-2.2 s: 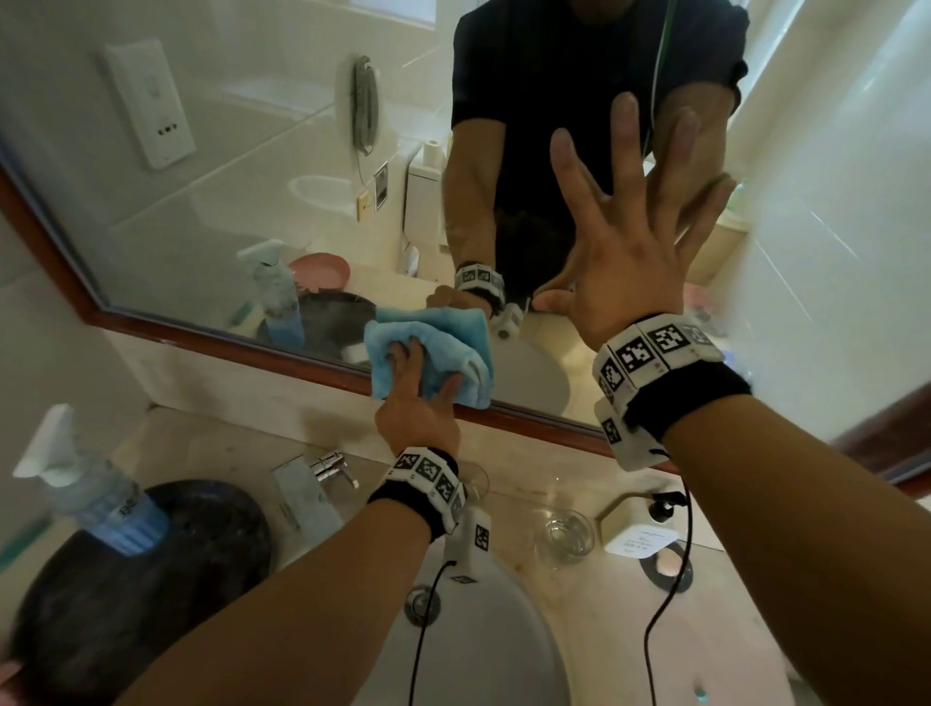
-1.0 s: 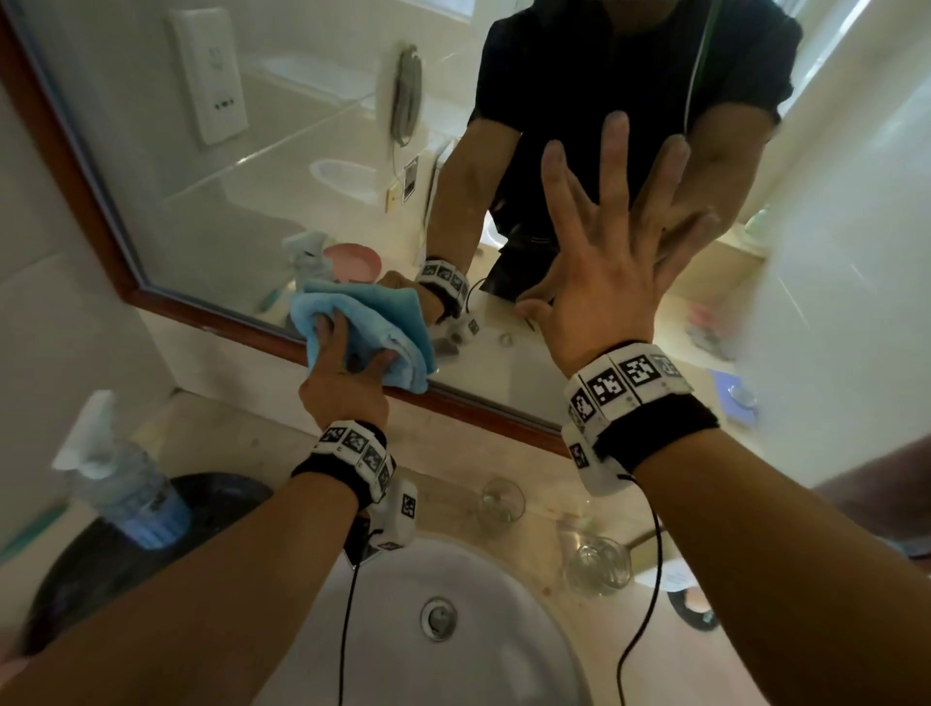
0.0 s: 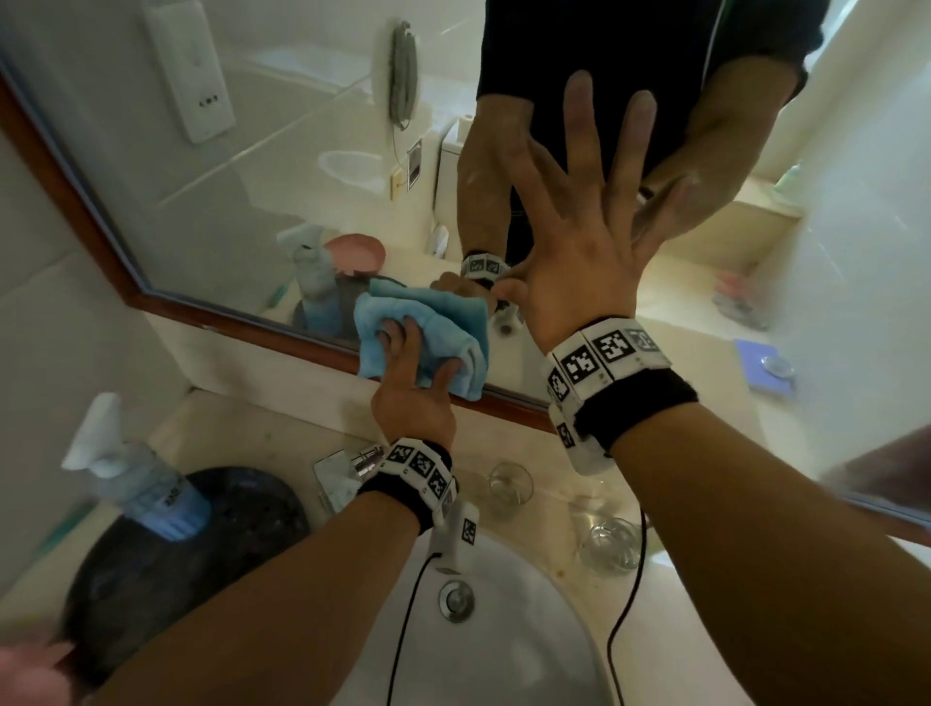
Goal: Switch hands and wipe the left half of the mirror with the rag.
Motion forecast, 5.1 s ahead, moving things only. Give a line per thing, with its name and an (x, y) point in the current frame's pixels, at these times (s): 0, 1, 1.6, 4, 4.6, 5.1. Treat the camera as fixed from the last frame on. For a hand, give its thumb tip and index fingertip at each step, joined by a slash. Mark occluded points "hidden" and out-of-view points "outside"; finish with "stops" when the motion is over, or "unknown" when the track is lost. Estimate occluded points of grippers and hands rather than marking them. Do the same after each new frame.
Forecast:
light blue rag: (422, 344) (292, 312) (225, 292) hidden outside outside
left hand: (448, 363)/(405, 322) (312, 327)/(272, 291) (249, 289)/(207, 281) unknown
right hand: (513, 262)/(521, 120) (359, 220)/(333, 85) (358, 236)/(281, 77) (191, 9)/outside (152, 11)/outside outside

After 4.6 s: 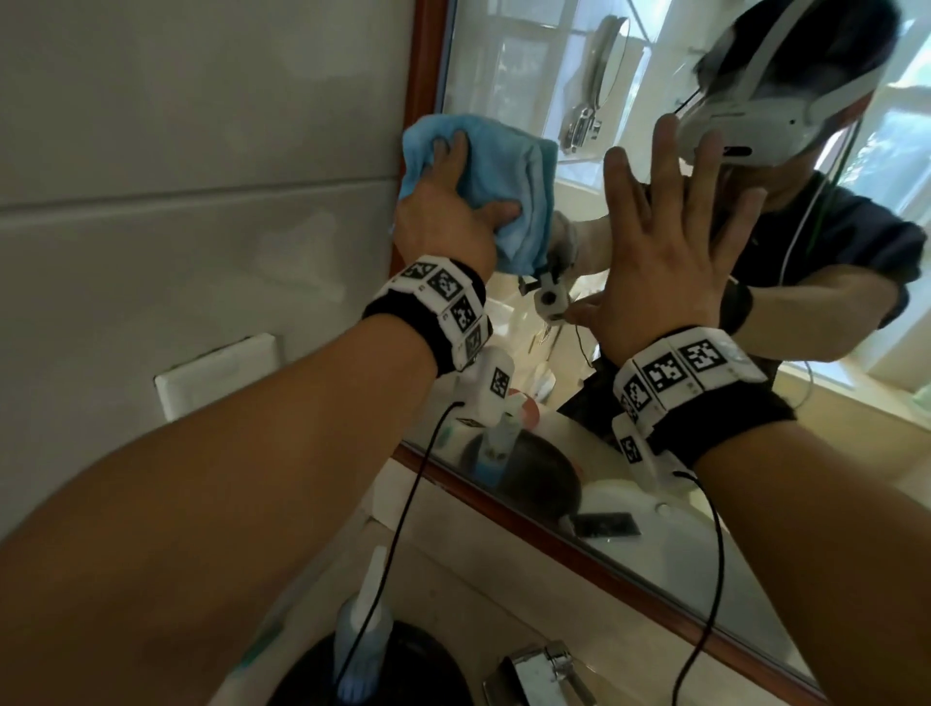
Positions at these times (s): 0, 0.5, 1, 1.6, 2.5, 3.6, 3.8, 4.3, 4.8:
light blue rag: (483, 183) (463, 259) (454, 305) (506, 66) (460, 251) outside (508, 50) (479, 176) (508, 49)
left hand: (508, 206)/(454, 134) (488, 285)/(448, 220) (479, 310)/(433, 262) (538, 84)/(480, 4) (485, 274)/(452, 207) outside (538, 84)/outside (502, 203)/(465, 125) (542, 69)/outside
right hand: (573, 302)/(622, 153) (589, 294)/(623, 153) (581, 298)/(621, 156) (571, 303)/(621, 157) (581, 230)/(646, 51) (556, 210)/(650, 33) (579, 219)/(656, 33) (590, 203)/(657, 35) (588, 208)/(655, 36)

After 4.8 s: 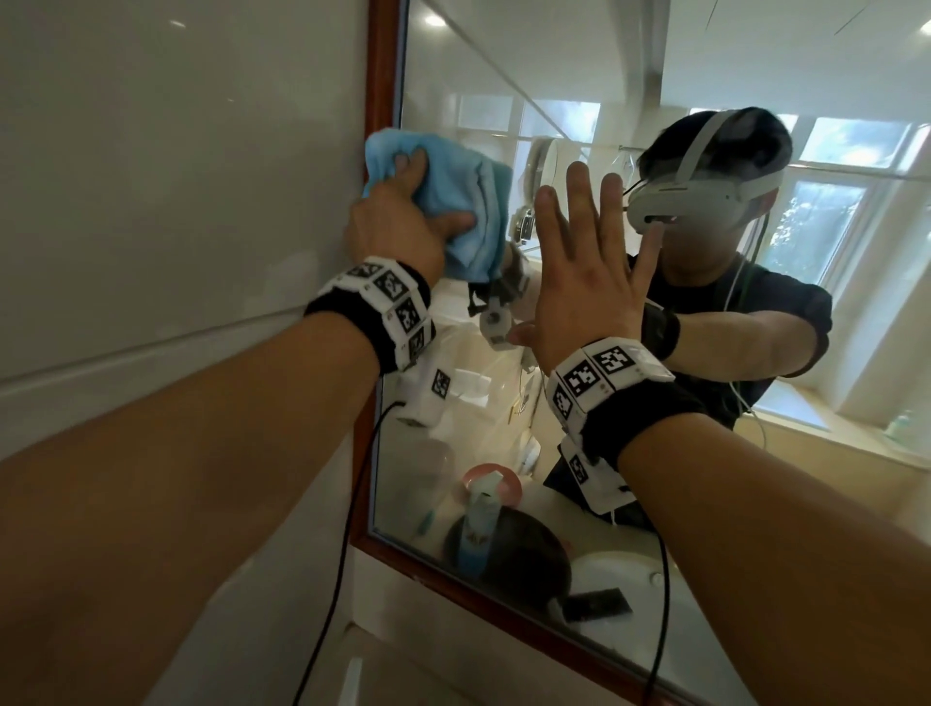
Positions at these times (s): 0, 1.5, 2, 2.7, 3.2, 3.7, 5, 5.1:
light blue rag: (441, 198) (406, 418) (411, 527) (466, 554) (535, 588) (614, 629) outside outside
left hand: (468, 212)/(418, 147) (429, 429)/(388, 383) (425, 530)/(390, 523) (465, 541)/(438, 556) (537, 575)/(510, 588) (628, 615)/(593, 630) outside outside
right hand: (522, 314)/(550, 190) (529, 379)/(533, 288) (487, 397)/(529, 312) (533, 459)/(545, 375) (666, 520)/(663, 435) (780, 577)/(786, 482) outside outside

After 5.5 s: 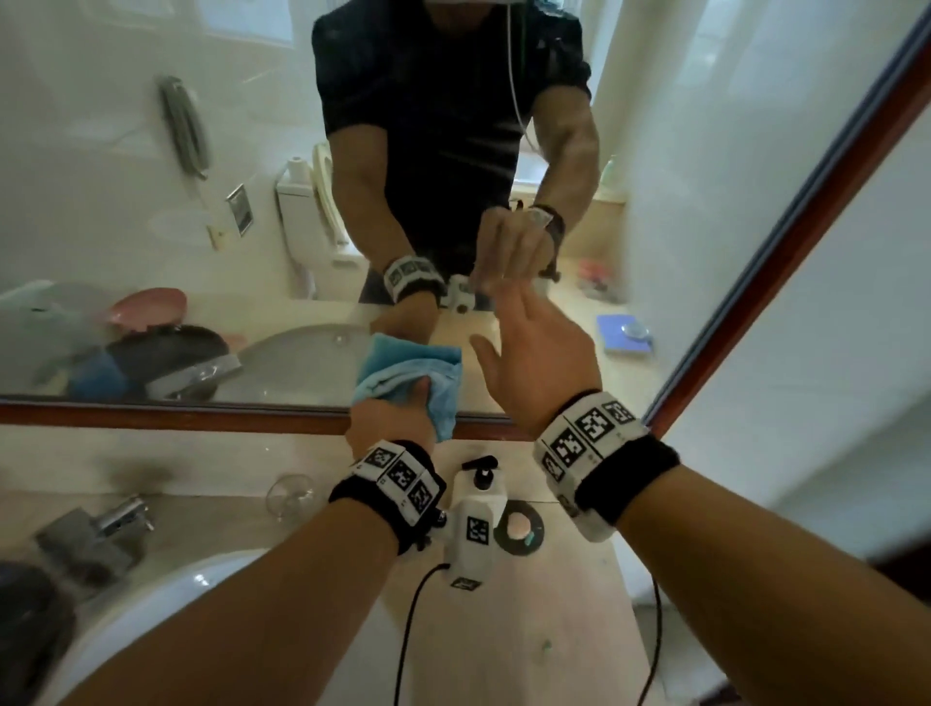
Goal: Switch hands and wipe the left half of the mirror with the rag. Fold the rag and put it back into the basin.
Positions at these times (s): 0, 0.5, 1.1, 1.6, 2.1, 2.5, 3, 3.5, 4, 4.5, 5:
light blue rag: (410, 389) (431, 385) (390, 392) (389, 389) (468, 382) (603, 379) (671, 346) outside (606, 48) outside outside
left hand: (421, 375)/(386, 401) (433, 389)/(419, 404) (311, 274)/(300, 202) (293, 292)/(275, 151) (303, 295)/(283, 156) (324, 293)/(289, 157) (344, 298)/(290, 153) (339, 294)/(297, 155) (323, 230)/(287, 158) (142, 310)/(127, 292) outside
right hand: (476, 332)/(489, 287) (441, 407)/(442, 382) (406, 386)/(448, 374) (404, 377)/(452, 371) (475, 366)/(519, 371) (600, 368)/(641, 368) (650, 346)/(695, 335) outside (629, 99)/(660, 62) (143, 308)/(183, 257) outside

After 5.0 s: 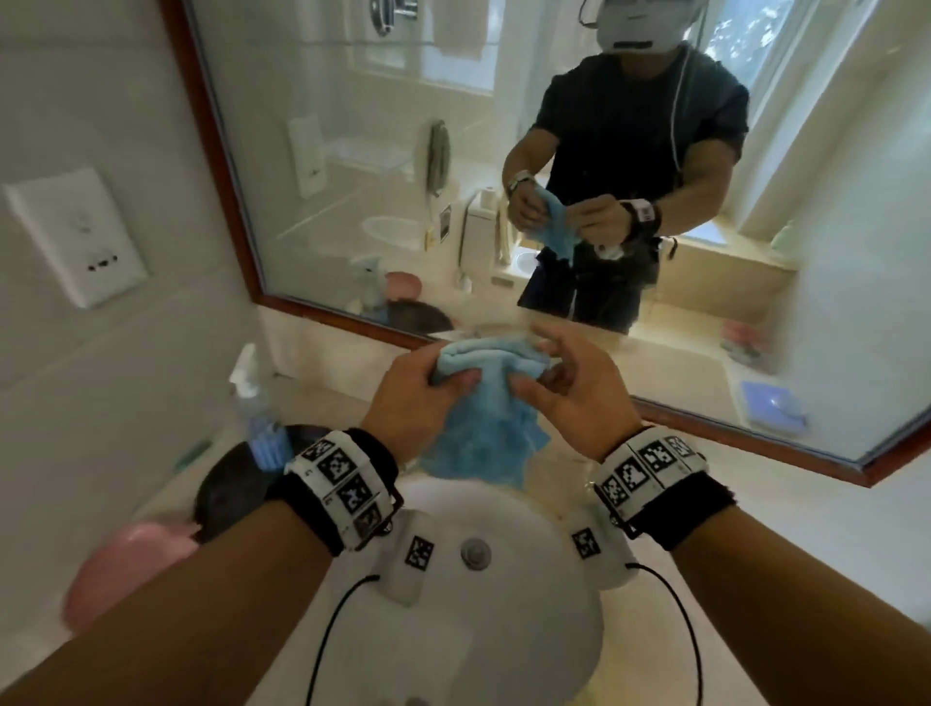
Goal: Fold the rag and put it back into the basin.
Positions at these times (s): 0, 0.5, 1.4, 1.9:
light blue rag: (487, 409) (316, 500) (279, 498) (251, 490)
left hand: (479, 364)/(485, 354) (299, 475)/(295, 464) (282, 511)/(275, 487) (345, 452)/(346, 436)
right hand: (506, 379)/(528, 328) (361, 457)/(365, 455) (312, 514)/(322, 497) (373, 472)/(393, 442)

